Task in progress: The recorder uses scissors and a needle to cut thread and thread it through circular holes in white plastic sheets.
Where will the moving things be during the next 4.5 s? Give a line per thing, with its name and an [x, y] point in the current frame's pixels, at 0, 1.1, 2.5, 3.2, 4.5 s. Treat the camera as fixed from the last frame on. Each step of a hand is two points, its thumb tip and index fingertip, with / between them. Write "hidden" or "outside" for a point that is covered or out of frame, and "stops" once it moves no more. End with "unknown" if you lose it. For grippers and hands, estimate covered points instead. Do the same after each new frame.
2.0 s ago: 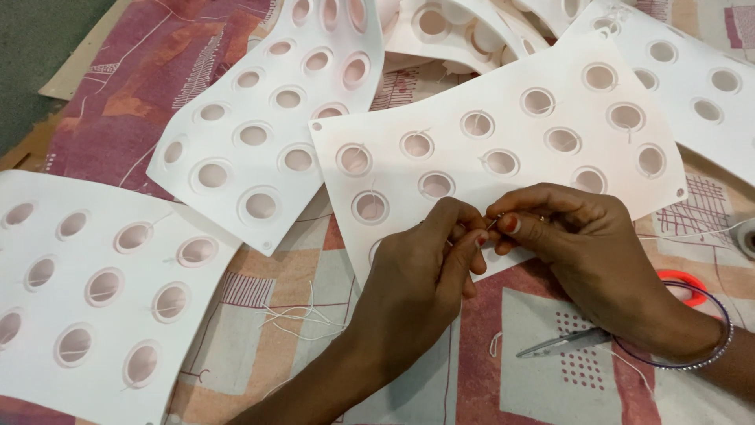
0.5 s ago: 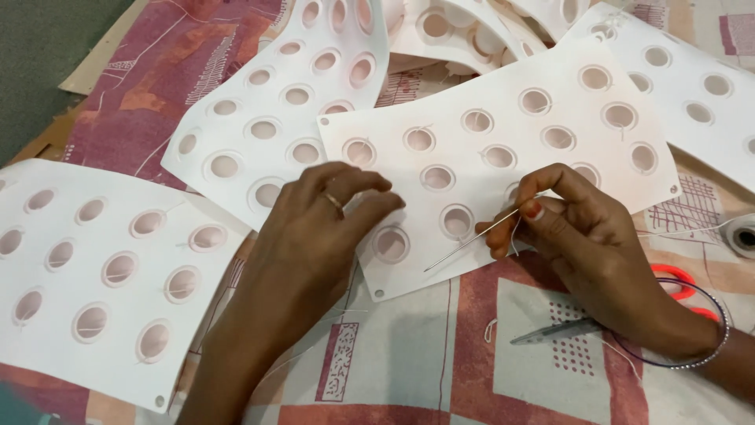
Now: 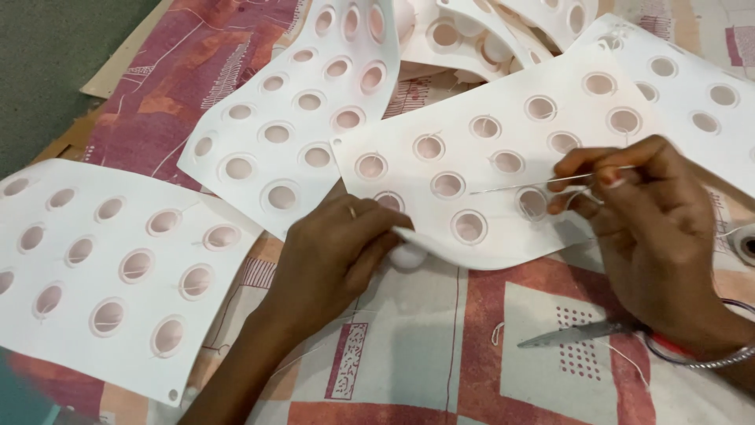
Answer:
long metal needle: [543, 183] [453, 248] hidden hidden [443, 248]
left hand: [399, 241]/[409, 225] [410, 188]/[404, 192] [410, 209]/[409, 177] [436, 236]/[428, 215] [437, 290]/[437, 242]
right hand: [605, 183]/[595, 180] [519, 320]/[503, 301] [454, 307]/[455, 290] [448, 283]/[448, 252] [471, 247]/[469, 242]

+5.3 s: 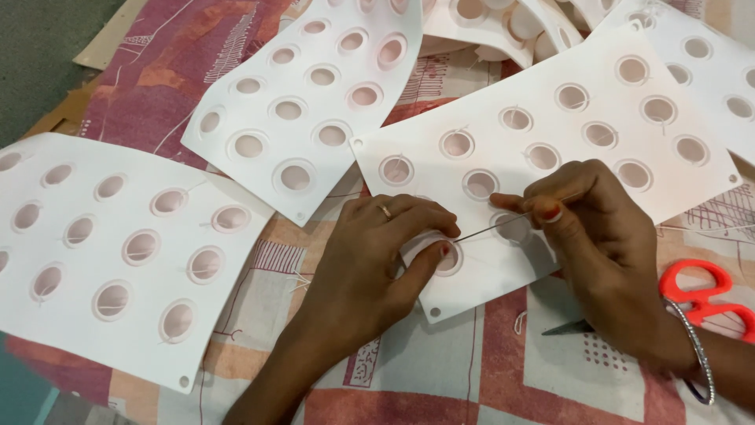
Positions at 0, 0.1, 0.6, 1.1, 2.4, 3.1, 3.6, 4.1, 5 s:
long metal needle: [505, 222] [507, 218] [518, 210] [516, 215] [516, 205] [591, 187] [646, 293] stops
left hand: [447, 258]/[451, 236] [440, 252]/[446, 237] [450, 266]/[446, 263] [438, 252]/[430, 257] unknown
right hand: [545, 209]/[534, 210] [553, 201]/[543, 204] [558, 187]/[546, 193] [548, 191]/[539, 198] [552, 183]/[546, 193] [626, 165]/[616, 183] [680, 249]/[684, 234] [609, 295]/[601, 266] [669, 137]/[669, 114]

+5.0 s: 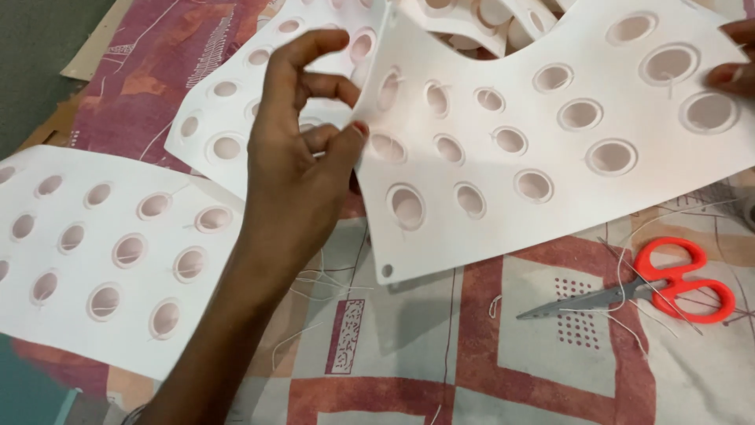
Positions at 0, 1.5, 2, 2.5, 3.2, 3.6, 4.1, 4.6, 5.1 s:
white silicone mold sheet with round cavities: [510, 139] hidden hidden [95, 205] [111, 184] stops
long metal needle: [631, 268] [631, 268] [631, 268] [631, 268] [631, 268] [631, 268] [631, 268] [631, 268] [563, 197]
orange-handled scissors: [635, 289] [635, 289] [635, 289] [635, 289] [635, 289] [579, 254] [609, 253] [567, 242] [567, 242]
long white thread from spool: [643, 227] [643, 227] [643, 227] [643, 227] [643, 227] [643, 227] [643, 227] [643, 227] [563, 224]

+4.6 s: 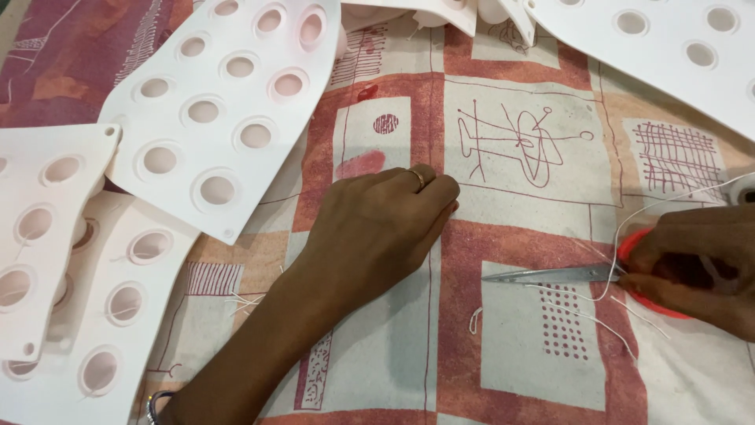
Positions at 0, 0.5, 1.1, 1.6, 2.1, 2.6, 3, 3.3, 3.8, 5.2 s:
long metal needle: [604, 256] [546, 204] [410, 212] [389, 222] [413, 208] [411, 180] [391, 188] [367, 177] hidden [418, 228]
long white thread from spool: [621, 230] [558, 238] [510, 277] [510, 277] [512, 234] [529, 205] [518, 203] [492, 226] stops
bunch of cut white threads: [245, 302] [245, 302] [245, 302] [245, 302] [245, 302] [245, 302] [245, 302] [245, 302] [245, 302] [491, 170]
left hand: [447, 206]/[432, 207] [509, 213]/[524, 199] [472, 176]/[498, 188] [454, 161]/[484, 182] [497, 244]/[481, 247] [468, 224]/[467, 227] [473, 216]/[470, 221] [460, 190]/[452, 210] [207, 74]/[291, 100] [465, 181]/[456, 179]
right hand: [631, 288]/[635, 273] [575, 226]/[587, 229] [526, 260]/[509, 191] [504, 303]/[480, 262] [533, 237]/[522, 226] [564, 196]/[554, 198] [538, 228]/[528, 181] [535, 231]/[521, 214] [489, 257]/[464, 212] [527, 166]/[525, 127]

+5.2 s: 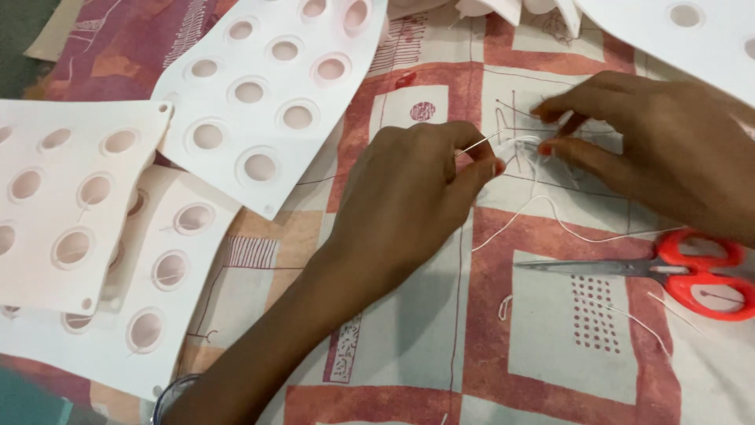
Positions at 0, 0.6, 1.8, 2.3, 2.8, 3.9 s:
long metal needle: [477, 144] [473, 134] [484, 184] [454, 148] [465, 110] [491, 140]
long white thread from spool: [566, 230] [566, 230] [632, 170] [609, 91] stops
bunch of cut white threads: [519, 151] [510, 138] stops
short white thread strand: hidden hidden [471, 229] [471, 229] [471, 229] [531, 184]
left hand: [496, 156]/[485, 156] [474, 105]/[483, 133] [484, 210]/[484, 209] [483, 146]/[473, 169] [456, 106]/[471, 141] [492, 153]/[497, 148]
right hand: [554, 152]/[554, 114] [497, 253]/[481, 230] [671, 91]/[668, 90] [586, 140]/[587, 117] [467, 255]/[457, 225] [547, 171]/[525, 167]

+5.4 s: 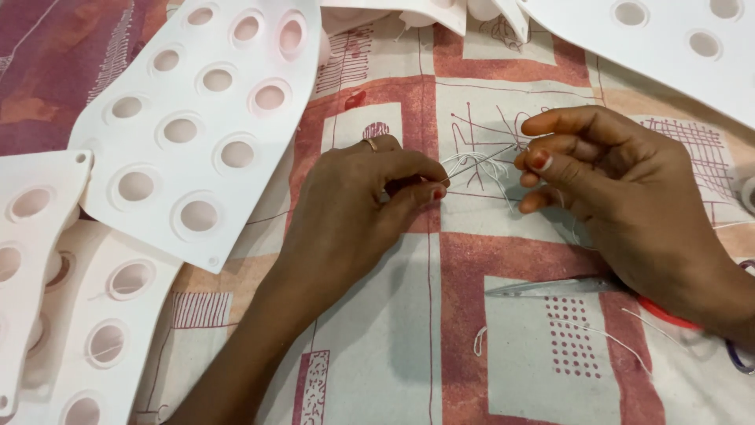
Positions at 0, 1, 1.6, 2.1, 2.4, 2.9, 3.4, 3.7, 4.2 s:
long metal needle: [478, 163] [484, 176] [524, 197] [489, 185] [493, 192] [493, 194] [490, 195] [488, 196] [484, 202]
short white thread strand: [559, 201] [467, 201] [483, 196] [482, 206] [486, 210] [486, 210] [483, 208] stops
left hand: [437, 192]/[440, 178] [459, 207]/[470, 196] [461, 212]/[473, 202] [465, 219]/[472, 209] [467, 227]/[477, 216] [469, 231]/[475, 217] [465, 231]/[472, 220] stops
right hand: [547, 162]/[528, 142] [520, 176]/[500, 164] [525, 177]/[500, 183] [522, 188]/[512, 162] [523, 194]/[516, 162] [515, 198]/[512, 163] [514, 199]/[515, 160] [513, 199]/[514, 163] [509, 204]/[494, 186]

